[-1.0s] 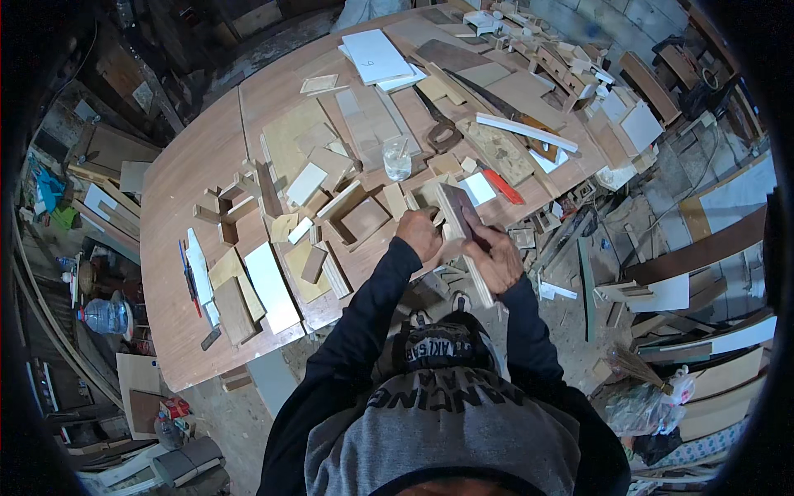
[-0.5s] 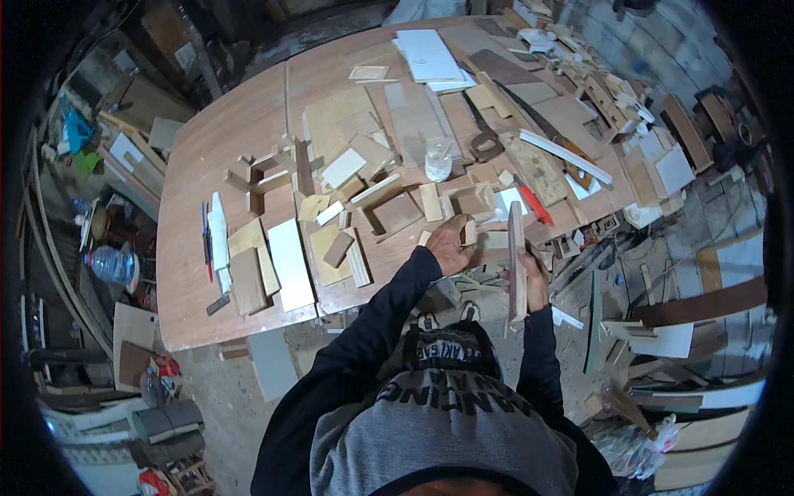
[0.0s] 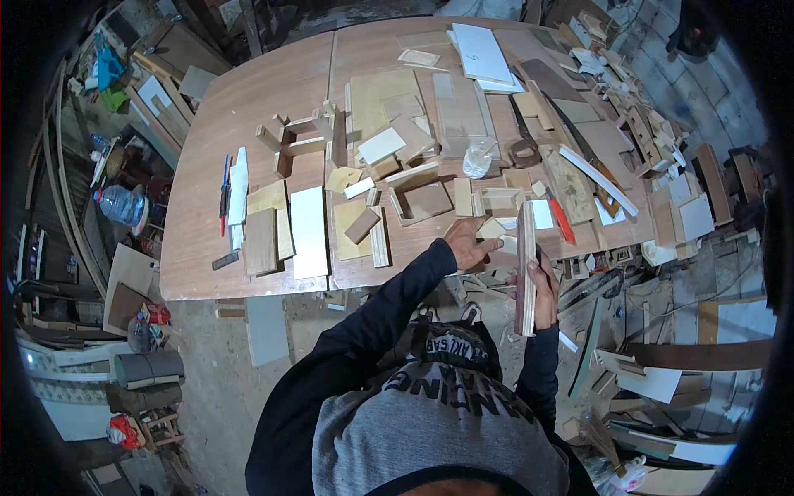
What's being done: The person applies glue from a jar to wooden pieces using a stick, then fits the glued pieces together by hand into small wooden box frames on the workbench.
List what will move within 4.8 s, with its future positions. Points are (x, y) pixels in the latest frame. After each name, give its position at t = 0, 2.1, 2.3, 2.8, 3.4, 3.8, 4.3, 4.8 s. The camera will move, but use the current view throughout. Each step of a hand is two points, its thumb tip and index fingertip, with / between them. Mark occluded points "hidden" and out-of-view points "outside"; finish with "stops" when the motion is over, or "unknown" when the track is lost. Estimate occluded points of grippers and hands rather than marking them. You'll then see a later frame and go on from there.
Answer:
wooden sanding block with maroon sandpaper: (526, 267) (549, 244) (563, 202) (554, 165) (551, 160) (559, 160) stops
small rectangular plywood piece: (491, 229) (482, 201) (476, 199) (459, 207) (445, 216) (441, 213) (441, 224) (444, 199)
thin wooden glue stick: (488, 148) (488, 148) (488, 148) (488, 148) (488, 148) (490, 149) (489, 149) (506, 141)
left hand: (495, 247)/(492, 234) (483, 217)/(474, 192) (478, 214)/(470, 181) (465, 202)/(461, 201) (445, 211)/(446, 203) (448, 211)/(445, 204) (439, 215)/(437, 210) (446, 198)/(442, 193)
right hand: (532, 265)/(532, 245) (539, 246)/(542, 234) (545, 214)/(561, 205) (537, 191)/(552, 167) (536, 189)/(549, 164) (493, 156)/(500, 145) (488, 150)/(493, 151) (525, 145)/(522, 147)

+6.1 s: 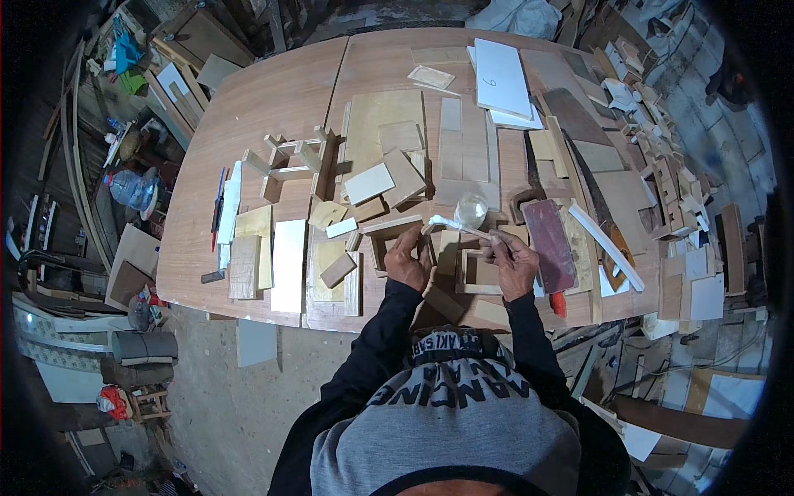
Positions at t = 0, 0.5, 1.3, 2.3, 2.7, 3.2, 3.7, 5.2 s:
thin wooden glue stick: (463, 228) (457, 235) (460, 231) (459, 233) (462, 226) (451, 234) (452, 232) (443, 247)
left hand: (423, 244)/(418, 229) (422, 245)/(416, 230) (421, 249)/(415, 231) (421, 248)/(416, 235) (411, 231)/(424, 231) stops
right hand: (495, 239)/(491, 234) (488, 248)/(484, 241) (490, 247)/(486, 240) (488, 248)/(486, 241) (491, 243)/(487, 235) (479, 250)/(476, 241) (481, 249)/(479, 240) (472, 255)/(464, 252)

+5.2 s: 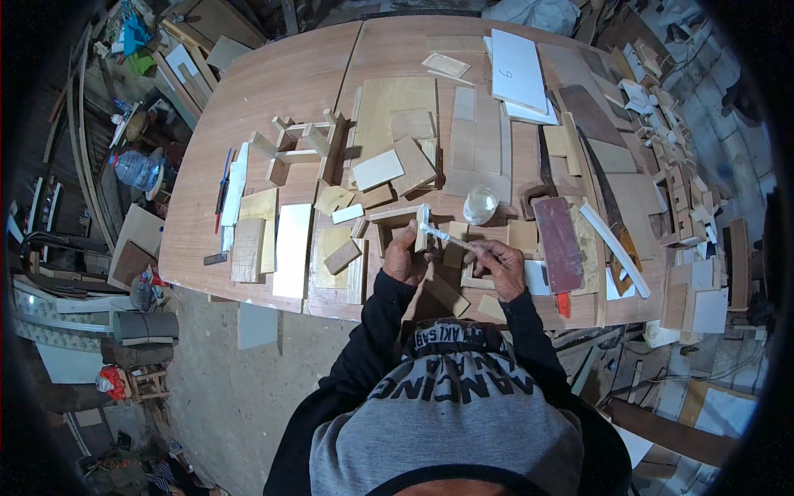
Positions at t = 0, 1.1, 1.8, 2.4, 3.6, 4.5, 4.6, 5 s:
thin wooden glue stick: (452, 239) (456, 244) (468, 219) (455, 251) (467, 223) (498, 209) (502, 208) (497, 199)
left hand: (413, 221)/(424, 226) (409, 222)/(422, 227) (413, 228)/(427, 229) (414, 225)/(424, 227) (417, 240)/(414, 229) (416, 238)/(420, 240) (417, 242)/(416, 241) (426, 241)/(417, 234)
right hand: (480, 249)/(472, 245) (486, 251)/(484, 243) (492, 236)/(491, 230) (486, 256)/(483, 250) (492, 242)/(491, 231) (519, 226)/(517, 219) (521, 219)/(521, 212) (508, 202)/(509, 196)

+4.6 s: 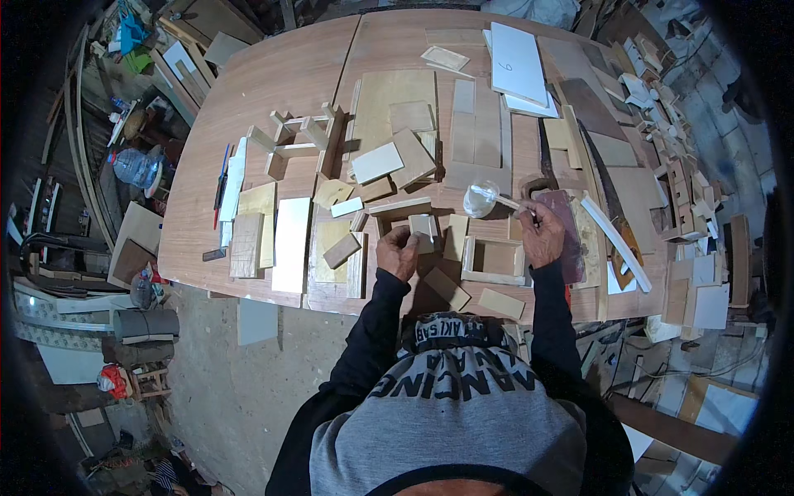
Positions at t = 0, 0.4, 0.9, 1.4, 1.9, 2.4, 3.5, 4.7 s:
left hand: (416, 235)/(416, 234) (426, 234)/(417, 228) (434, 232)/(423, 226) (427, 246)/(410, 238) (402, 277)/(401, 272) (396, 267)/(396, 262) (422, 241)/(419, 236) (420, 236)/(418, 233)
right hand: (522, 212)/(522, 204) (508, 195)/(509, 188) (500, 207)/(511, 187) (476, 240)/(486, 216) (442, 266)/(453, 235) (432, 275)/(450, 243) (423, 272)/(449, 235) (425, 264)/(439, 236)

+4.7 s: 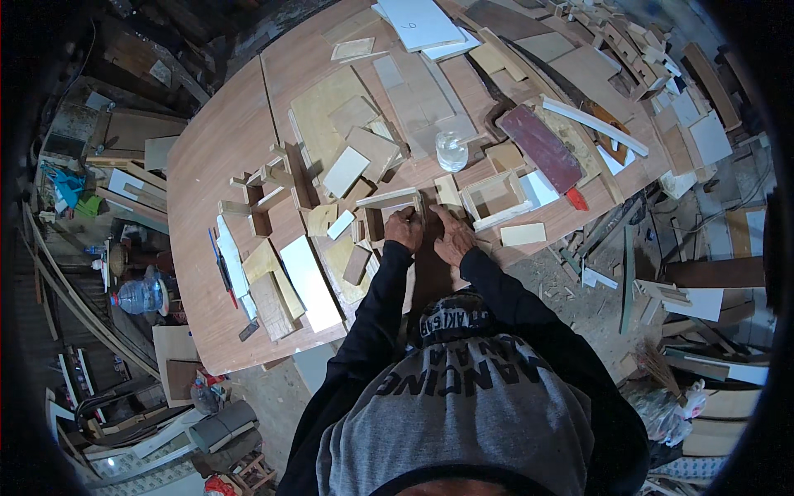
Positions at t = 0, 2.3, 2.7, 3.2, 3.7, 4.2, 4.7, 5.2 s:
small rectangular plywood piece: (421, 210) (426, 213) (423, 214) (429, 209) (441, 198) (439, 200) (427, 212) (420, 209)
left hand: (418, 215)/(415, 213) (371, 236)/(350, 223) (379, 247)/(354, 230) (386, 246)/(356, 224) (394, 250)/(358, 234) (394, 245)/(357, 231) (393, 233)/(368, 198) (408, 202)/(418, 186)
right hand: (436, 238)/(435, 205) (436, 243)/(444, 203) (440, 238)/(443, 200) (451, 230)/(452, 197) (462, 201)/(464, 192) (457, 217)/(460, 192) (446, 233)/(444, 192) (433, 234)/(439, 200)

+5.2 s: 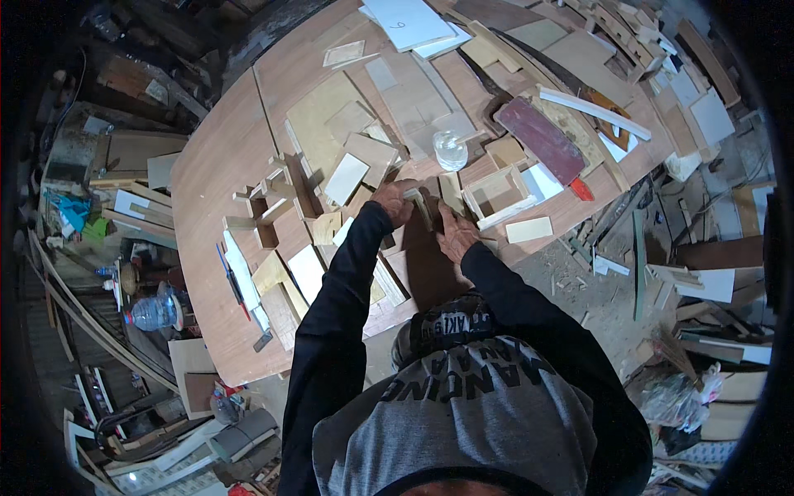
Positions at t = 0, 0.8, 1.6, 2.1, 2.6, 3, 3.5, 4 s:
right hand: (439, 235)/(442, 200) (436, 236)/(440, 202) (436, 234)/(442, 202) (437, 237)/(441, 203) (438, 234)/(442, 202) (438, 232)/(442, 201) (430, 217)/(433, 206) (437, 216)/(440, 221)

